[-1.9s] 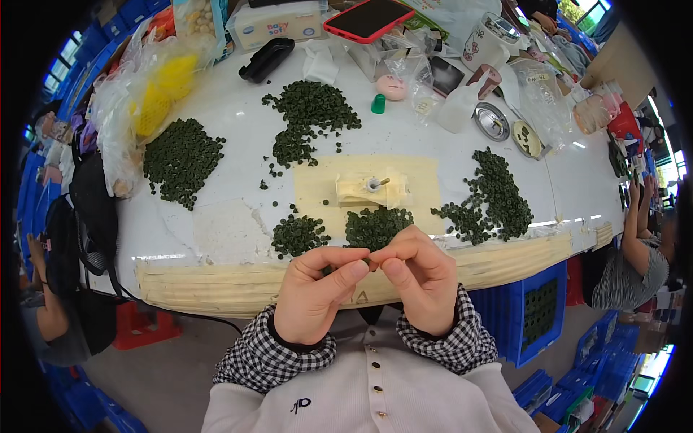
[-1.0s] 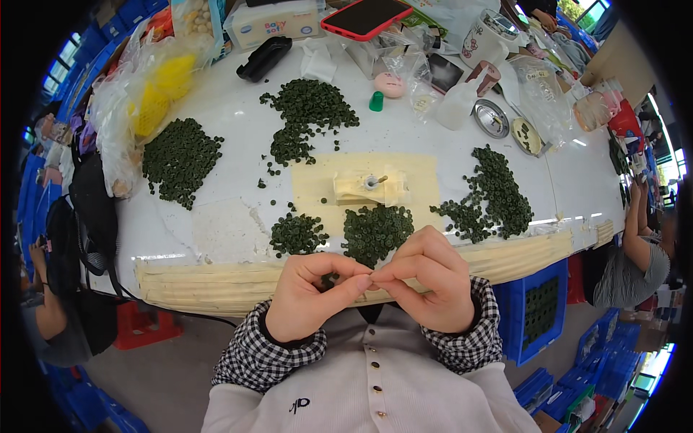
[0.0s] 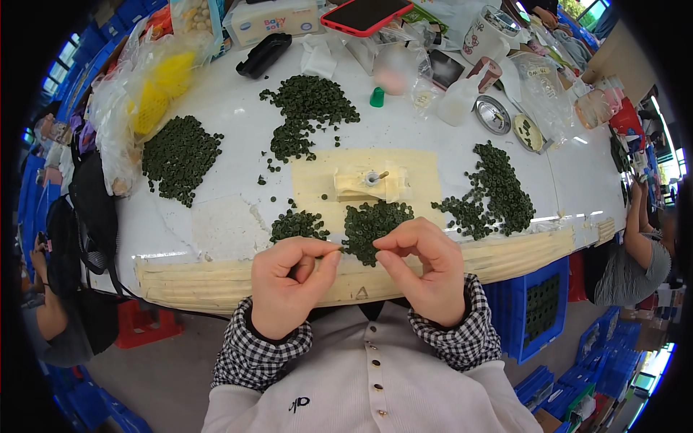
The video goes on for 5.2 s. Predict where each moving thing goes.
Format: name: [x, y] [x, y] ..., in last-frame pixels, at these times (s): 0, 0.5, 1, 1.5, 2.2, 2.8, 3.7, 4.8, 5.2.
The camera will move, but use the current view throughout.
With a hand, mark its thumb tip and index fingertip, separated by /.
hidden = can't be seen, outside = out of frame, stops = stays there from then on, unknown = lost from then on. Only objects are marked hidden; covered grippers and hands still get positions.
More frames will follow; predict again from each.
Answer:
handful of small dark green caps: [292, 272] [264, 263] [287, 272] hidden hidden hidden [321, 275] [325, 277] [330, 281]
small dark green cap: hidden hidden hidden hidden [336, 246] [358, 256] [367, 260] [371, 267] [375, 278]
left hand: [333, 260]/[334, 252] [261, 228]/[272, 204] [274, 228]/[303, 229] [313, 242]/[333, 225] [327, 252]/[337, 231] [346, 263]/[354, 244] [358, 271]/[359, 255] [362, 273]/[367, 261] [365, 281]/[370, 269]
right hand: [382, 257]/[380, 247] [368, 267]/[368, 259] [367, 260]/[372, 250] [390, 248]/[387, 237] [394, 247]/[392, 238] [385, 265]/[384, 252] [380, 262]/[383, 254] [384, 273]/[382, 261] [383, 280]/[384, 271]

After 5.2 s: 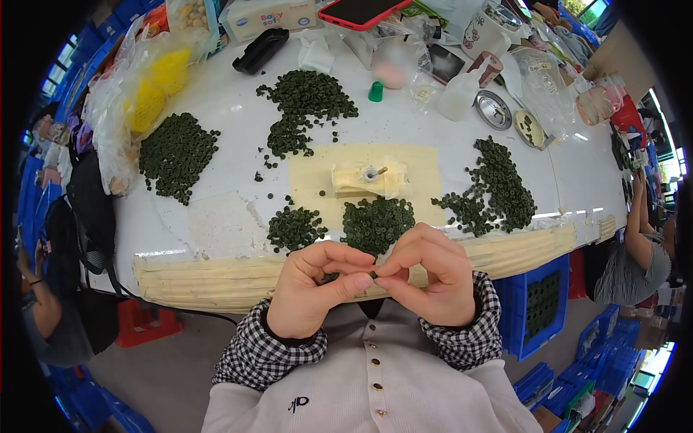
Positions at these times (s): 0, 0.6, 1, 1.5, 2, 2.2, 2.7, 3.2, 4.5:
handful of small dark green caps: [328, 279] [333, 282] [327, 284] [322, 281] [318, 281] [316, 282] [261, 258] [283, 282] hidden
small dark green cap: [374, 276] [376, 290] [375, 287] [369, 277] [365, 272] [363, 273] [302, 236] hidden hidden
left hand: [364, 279]/[368, 267] [367, 295]/[371, 286] [367, 291]/[372, 287] [362, 280]/[367, 277] [357, 279]/[360, 270] [356, 278]/[358, 269] [297, 241]/[297, 239] [284, 236]/[303, 215] [326, 245]/[359, 245]
right hand: [382, 278]/[383, 269] [384, 294]/[384, 278] [386, 292]/[389, 279] [379, 280]/[380, 269] [377, 274]/[375, 263] [373, 276]/[373, 264] [406, 248]/[411, 242] [400, 247]/[403, 241] [410, 254]/[402, 249]

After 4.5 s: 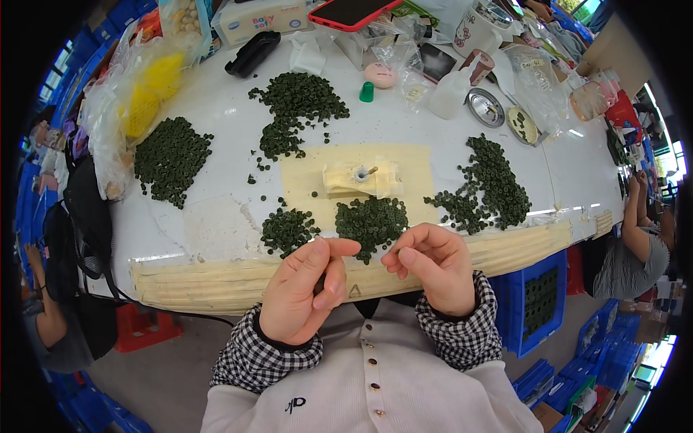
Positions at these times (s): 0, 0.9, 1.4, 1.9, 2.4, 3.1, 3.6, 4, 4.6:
small dark green cap: hidden [349, 260] [353, 261] [364, 271] [366, 263] [365, 252] [362, 251] [378, 273] [370, 270]
left hand: [318, 246]/[351, 245] [335, 260]/[348, 247] [341, 263]/[357, 245] [352, 272]/[363, 261] [352, 267]/[361, 257] [345, 251]/[359, 249] [342, 244]/[358, 253] [362, 267]/[376, 264] [362, 273]/[368, 265]
right hand: [403, 253]/[395, 248] [393, 268]/[401, 260] [386, 267]/[387, 257] [378, 271]/[382, 262] [379, 262]/[377, 251] [375, 259]/[372, 243] [373, 261]/[369, 243] [380, 276]/[384, 265] [383, 269]/[378, 261]

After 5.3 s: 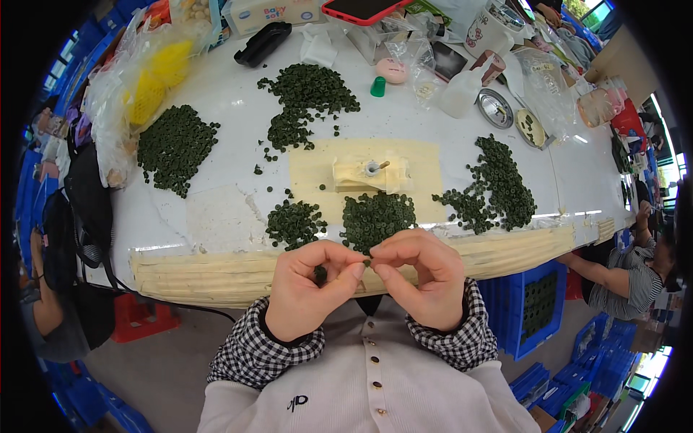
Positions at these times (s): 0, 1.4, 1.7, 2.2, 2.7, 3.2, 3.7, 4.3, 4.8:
handful of small dark green caps: [321, 275] [327, 270] [336, 269] [334, 268] [333, 267] [331, 266] [327, 265] [338, 269] [336, 271]
small dark green cap: hidden hidden hidden [358, 254] [358, 251] [367, 262] [367, 257] [373, 273] [374, 272]
left hand: [357, 269]/[362, 262] [328, 235]/[359, 220] [335, 246]/[357, 224] [344, 250]/[358, 242] [342, 253]/[359, 238] [354, 267]/[363, 251] [356, 265]/[360, 249] [360, 268]/[375, 264] [364, 273]/[375, 270]
right hand: [383, 265]/[384, 256] [409, 239]/[410, 230] [405, 246]/[403, 232] [393, 258]/[392, 242] [387, 269]/[385, 256] [385, 266]/[386, 255] [381, 262]/[382, 251] [382, 277]/[381, 264] [381, 277]/[383, 264]

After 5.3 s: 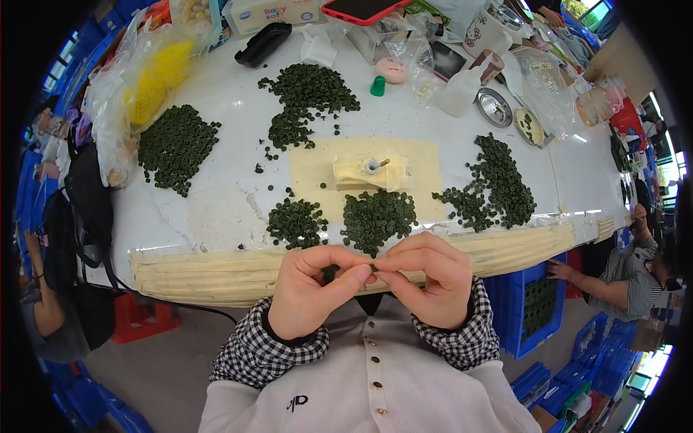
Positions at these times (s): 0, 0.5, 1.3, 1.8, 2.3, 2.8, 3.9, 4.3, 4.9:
handful of small dark green caps: [330, 273] [340, 274] [339, 282] [329, 280] [323, 277] [249, 248] hidden hidden hidden
small dark green cap: [372, 268] [377, 281] [377, 298] [374, 280] [369, 274] [292, 222] hidden hidden hidden
left hand: [363, 271]/[370, 267] [365, 281]/[375, 275] [369, 301]/[372, 294] [366, 284]/[373, 278] [360, 278]/[364, 273] [287, 229]/[287, 222] [316, 233]/[346, 240] [340, 245]/[363, 225] [343, 255]/[356, 236]
right hand: [384, 271]/[383, 260] [380, 283]/[384, 272] [383, 303]/[389, 288] [385, 285]/[386, 272] [378, 277]/[376, 267] [393, 252]/[398, 246] [412, 236]/[408, 227] [405, 242]/[404, 229] [399, 252]/[398, 238]

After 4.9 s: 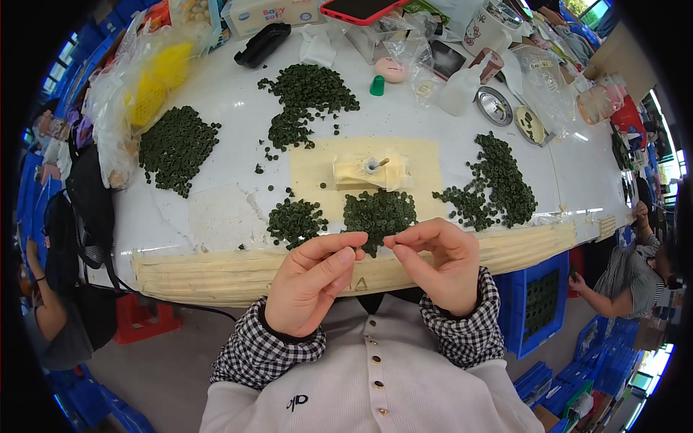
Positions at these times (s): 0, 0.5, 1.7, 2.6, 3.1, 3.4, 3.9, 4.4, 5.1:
small dark green cap: [354, 250] [357, 252] [357, 255] [367, 264] [370, 277] [377, 287] [371, 270] [368, 270] hidden
left hand: [343, 254]/[357, 236] [344, 252]/[359, 240] [343, 252]/[363, 242] [357, 277]/[355, 260] [359, 283]/[356, 271] [368, 286]/[371, 279] [362, 275]/[369, 267] [360, 275]/[365, 268] [259, 224]/[261, 206]
right hand: [399, 252]/[398, 238] [393, 258]/[392, 248] [386, 262]/[389, 252] [381, 266]/[380, 255] [379, 281]/[378, 267] [382, 282]/[382, 272] [382, 272]/[376, 260] [381, 272]/[374, 262] [396, 240]/[400, 234]

